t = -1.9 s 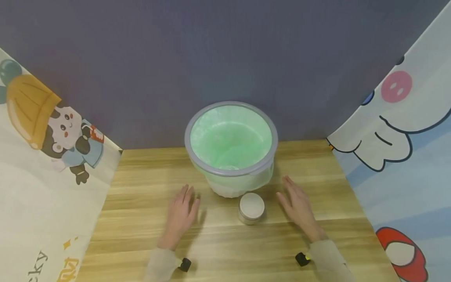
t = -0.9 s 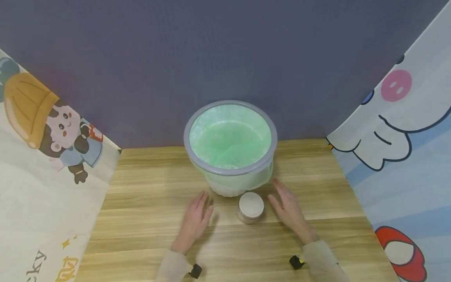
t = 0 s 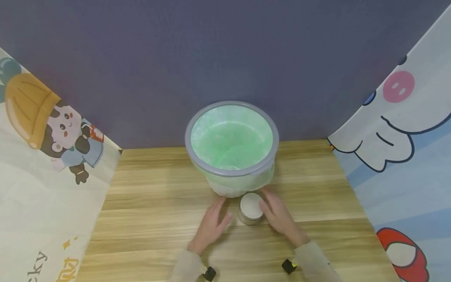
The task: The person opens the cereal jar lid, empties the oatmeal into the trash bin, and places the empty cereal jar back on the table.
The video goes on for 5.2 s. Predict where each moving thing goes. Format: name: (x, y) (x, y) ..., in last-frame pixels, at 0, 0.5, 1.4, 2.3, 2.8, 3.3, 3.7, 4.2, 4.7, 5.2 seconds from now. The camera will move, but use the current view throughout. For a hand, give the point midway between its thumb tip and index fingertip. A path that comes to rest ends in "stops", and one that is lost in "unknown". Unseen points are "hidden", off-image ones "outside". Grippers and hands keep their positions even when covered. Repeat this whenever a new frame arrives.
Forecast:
clear cereal jar with oatmeal: (251, 213) (251, 213) (250, 214) (249, 215) (246, 217) (244, 218) stops
round white jar lid: (252, 205) (252, 205) (252, 206) (251, 209) (249, 211) (246, 212) stops
left hand: (229, 207) (236, 211) (248, 213) (249, 214) (250, 215) (250, 217) stops
right hand: (263, 195) (256, 199) (250, 207) (249, 208) (245, 211) (241, 211) (240, 214) stops

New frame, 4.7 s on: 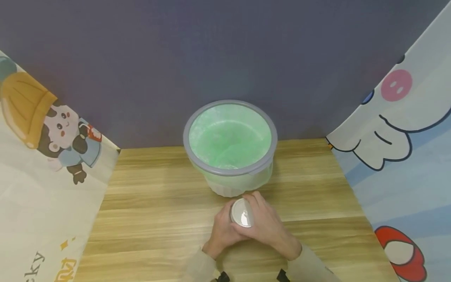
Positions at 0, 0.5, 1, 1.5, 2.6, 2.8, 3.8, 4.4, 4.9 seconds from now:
right hand: (239, 212) (239, 214) (240, 224) (238, 212) stops

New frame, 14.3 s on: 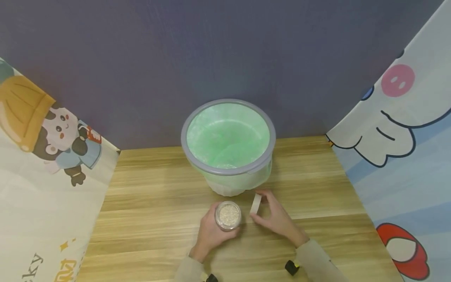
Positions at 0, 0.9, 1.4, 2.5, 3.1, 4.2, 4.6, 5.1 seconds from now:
right hand: (256, 205) (260, 209) (261, 211) (259, 210) (254, 211) (251, 214) (250, 215) (245, 217)

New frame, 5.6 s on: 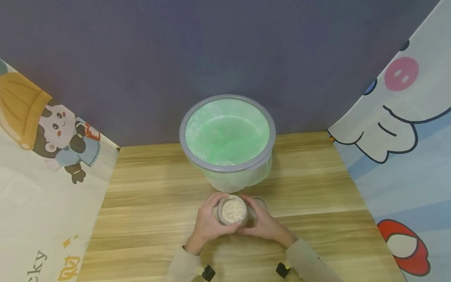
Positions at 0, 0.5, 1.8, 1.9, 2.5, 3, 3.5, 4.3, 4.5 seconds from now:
clear cereal jar with oatmeal: (232, 212) (236, 213) (248, 209) (249, 208) (261, 198) (270, 190) (282, 177) (291, 166) (294, 164)
left hand: (238, 211) (241, 212) (230, 206) (226, 204) (204, 188) (183, 171) (177, 148) (184, 136) (184, 135)
right hand: (241, 215) (239, 215) (247, 211) (248, 210) (262, 200) (271, 190) (282, 179) (290, 168) (293, 165)

